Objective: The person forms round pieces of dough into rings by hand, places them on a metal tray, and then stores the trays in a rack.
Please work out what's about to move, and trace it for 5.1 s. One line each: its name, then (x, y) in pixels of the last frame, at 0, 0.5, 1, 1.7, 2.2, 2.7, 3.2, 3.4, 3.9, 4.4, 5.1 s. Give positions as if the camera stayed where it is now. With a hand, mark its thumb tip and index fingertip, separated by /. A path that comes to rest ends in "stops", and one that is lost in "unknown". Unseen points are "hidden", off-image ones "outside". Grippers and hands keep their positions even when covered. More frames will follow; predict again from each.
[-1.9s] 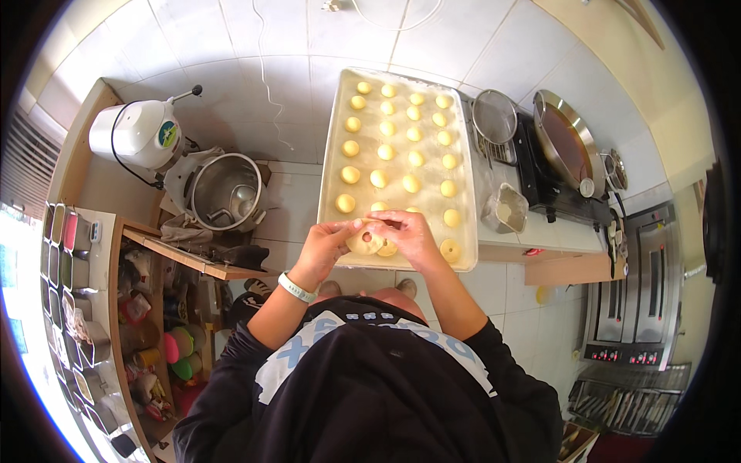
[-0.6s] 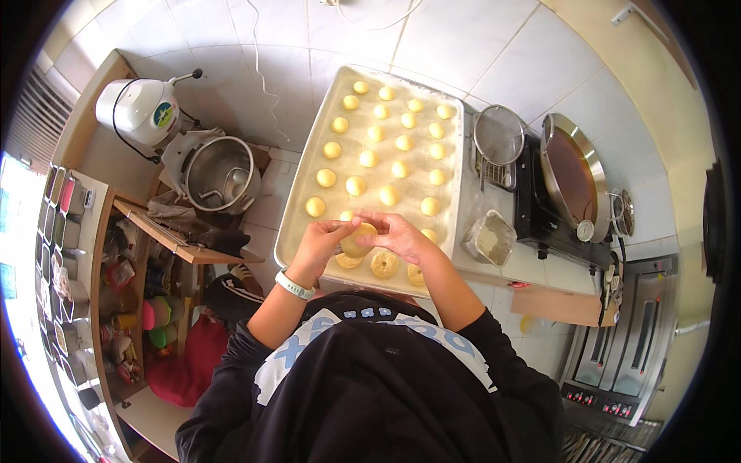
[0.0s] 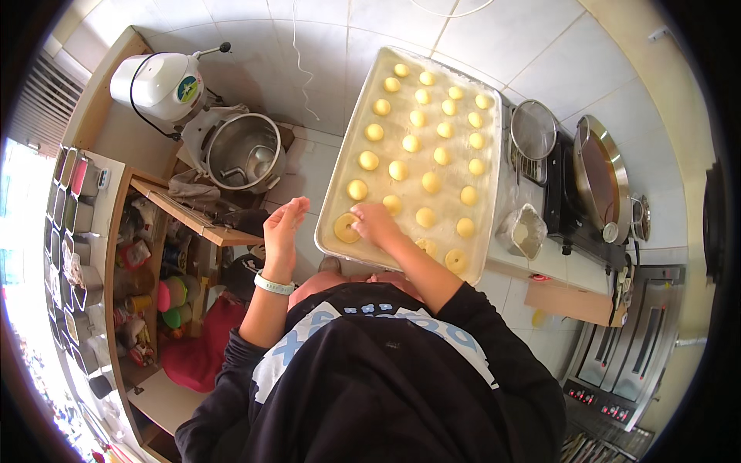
yellow dough piece: (465, 228) (465, 228) (465, 228) (459, 225) (456, 227) (455, 227) (437, 228) (429, 215) (432, 217) (432, 225) (440, 226)
left hand: (293, 201)/(301, 200) (305, 194)/(314, 195) (429, 198)/(442, 218) (396, 193)/(411, 201) (384, 193)/(399, 196) (386, 195)/(400, 198) (428, 222)/(429, 231) (427, 216)/(428, 221) (430, 221)/(430, 214) (430, 220)/(432, 211) (434, 213)/(437, 214)
right hand: (356, 226)/(353, 212) (516, 230)/(515, 227) (490, 236)/(495, 227) (432, 238)/(453, 217) (459, 241)/(466, 225) (456, 241)/(458, 230) (430, 235)/(442, 225) (429, 235)/(441, 223) (441, 225)/(445, 212) (441, 227)/(441, 212) (452, 226)/(449, 211)

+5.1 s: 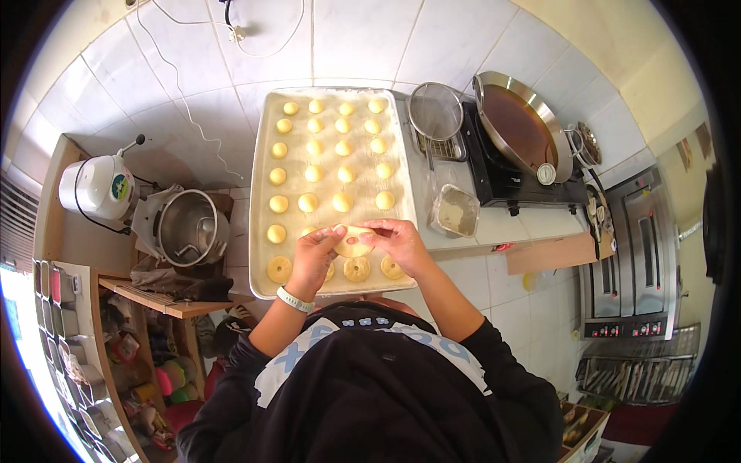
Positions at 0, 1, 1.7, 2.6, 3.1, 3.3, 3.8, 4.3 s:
yellow dough piece: (353, 241) (352, 250) (358, 248) (393, 232) stops
left hand: (342, 231)/(347, 230) (347, 230)/(353, 237) (355, 233)/(358, 241) (318, 226)/(327, 227) (318, 229)/(349, 243) (281, 224)/(315, 226) (271, 230)/(295, 227) (278, 230)/(296, 228)
right hand: (363, 237)/(358, 224) (359, 241)/(354, 230) (360, 244)/(354, 234) (457, 206)/(455, 206) (363, 258)/(361, 243) (336, 258)/(341, 227) (338, 260)/(341, 229) (358, 248)/(353, 239)

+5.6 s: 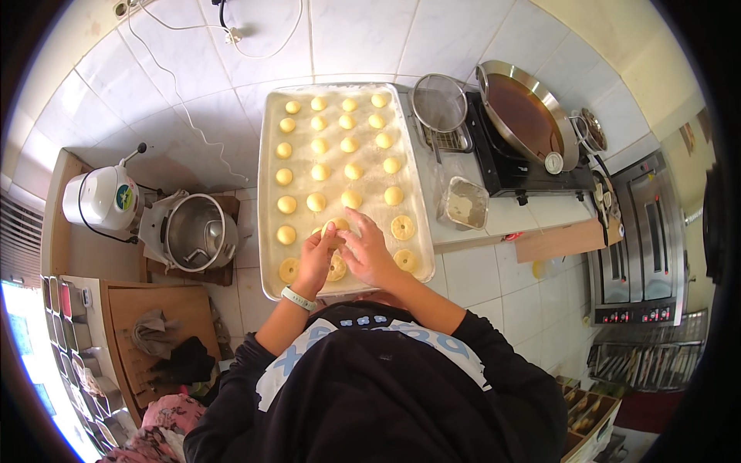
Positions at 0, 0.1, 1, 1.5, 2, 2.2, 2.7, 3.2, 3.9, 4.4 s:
yellow dough piece: (336, 228) (336, 229) (316, 251) (309, 267) (337, 247) (344, 244) (352, 247) (339, 260) (348, 251) (362, 232)
left hand: (331, 228)/(342, 231) (333, 231)/(342, 233) (311, 244)/(315, 239) (305, 251)/(314, 251) (326, 238)/(334, 238) (331, 230)/(339, 233) (345, 231)/(353, 234) (335, 243)/(343, 250) (284, 255)/(297, 263) (269, 249)/(281, 250)
right hand: (344, 246)/(344, 231) (346, 240)/(345, 225) (328, 247)/(323, 235) (316, 255)/(311, 244) (349, 237)/(345, 226) (356, 235)/(351, 226) (357, 240)/(351, 228) (348, 251)/(343, 236) (351, 255)/(350, 251) (416, 201)/(414, 196)

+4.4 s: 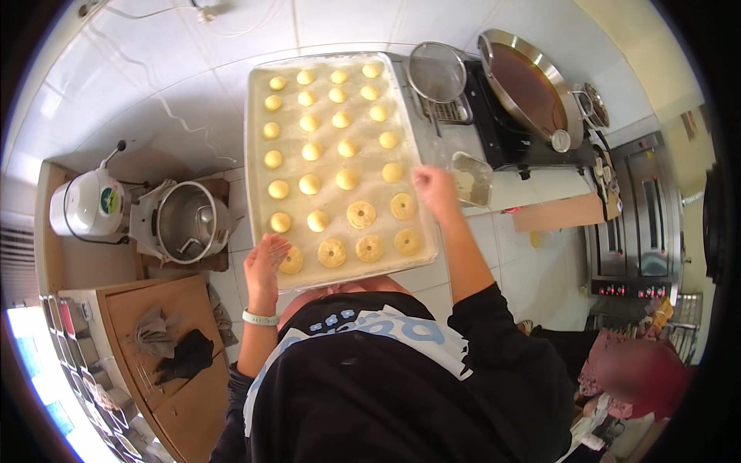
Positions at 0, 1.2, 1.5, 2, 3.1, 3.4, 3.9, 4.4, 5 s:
yellow dough piece: (317, 220) (317, 220) (317, 223) (320, 220) (300, 218) (283, 214) (265, 222) (280, 231) (298, 230)
left hand: (266, 238)/(278, 238) (281, 223)/(328, 218) (234, 261)/(264, 241) (242, 267)/(261, 250) (301, 224)/(306, 220) (286, 219)/(297, 215) (266, 223)/(268, 212) (273, 220)/(283, 217) (289, 216)/(298, 216)
right hand: (419, 177)/(416, 172) (333, 262)/(324, 230) (321, 254)/(312, 220) (333, 224)/(324, 217) (312, 239)/(311, 219) (297, 227)/(298, 210) (279, 221)/(275, 207) (291, 221)/(288, 209) (302, 219)/(298, 209)

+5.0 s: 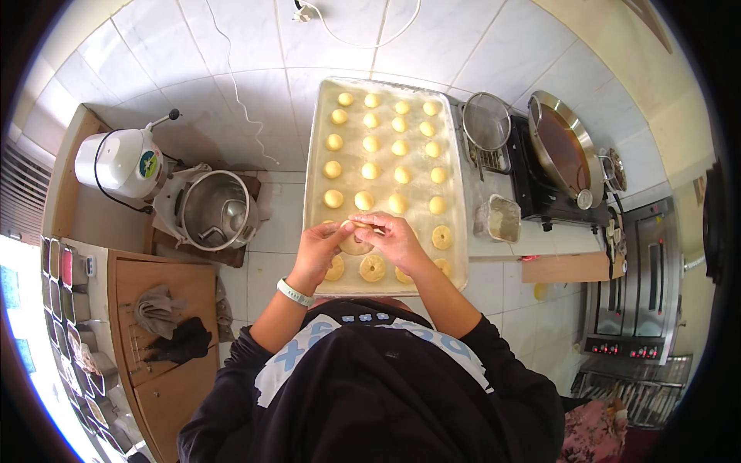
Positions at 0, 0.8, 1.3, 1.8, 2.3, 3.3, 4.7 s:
left hand: (346, 225)/(353, 228) (339, 226)/(345, 231) (339, 222)/(345, 227) (343, 229)/(346, 237) (317, 227)/(324, 230) (384, 259)/(377, 230) (231, 251)/(256, 238)
right hand: (360, 230)/(356, 221) (352, 232)/(347, 219) (356, 230)/(351, 218) (351, 242)/(345, 227) (369, 236)/(366, 228) (493, 219)/(492, 219) (328, 244)/(327, 221)

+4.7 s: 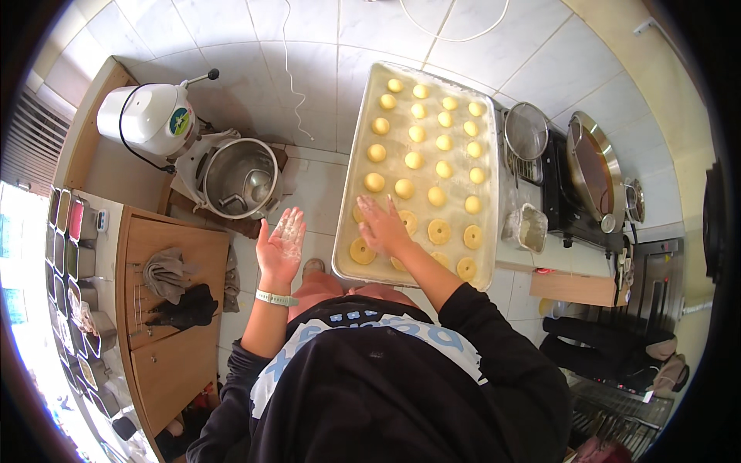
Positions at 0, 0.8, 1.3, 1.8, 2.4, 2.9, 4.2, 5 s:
yellow dough piece: (362, 213) (367, 213) (326, 206) (324, 199) (313, 209) (305, 215) (333, 214) (383, 214)
left hand: (262, 220)/(289, 210) (322, 223)/(340, 225) (324, 210)/(332, 213) (320, 200)/(324, 189) (305, 198)/(313, 191) (304, 201)/(314, 201) (327, 195)/(334, 203) (306, 179)/(320, 183)
right hand: (361, 227)/(363, 203) (371, 226)/(371, 212) (331, 227)/(337, 211) (333, 205)/(334, 191) (324, 208)/(325, 195) (314, 210)/(315, 197) (344, 208)/(343, 197) (380, 213)/(381, 205)

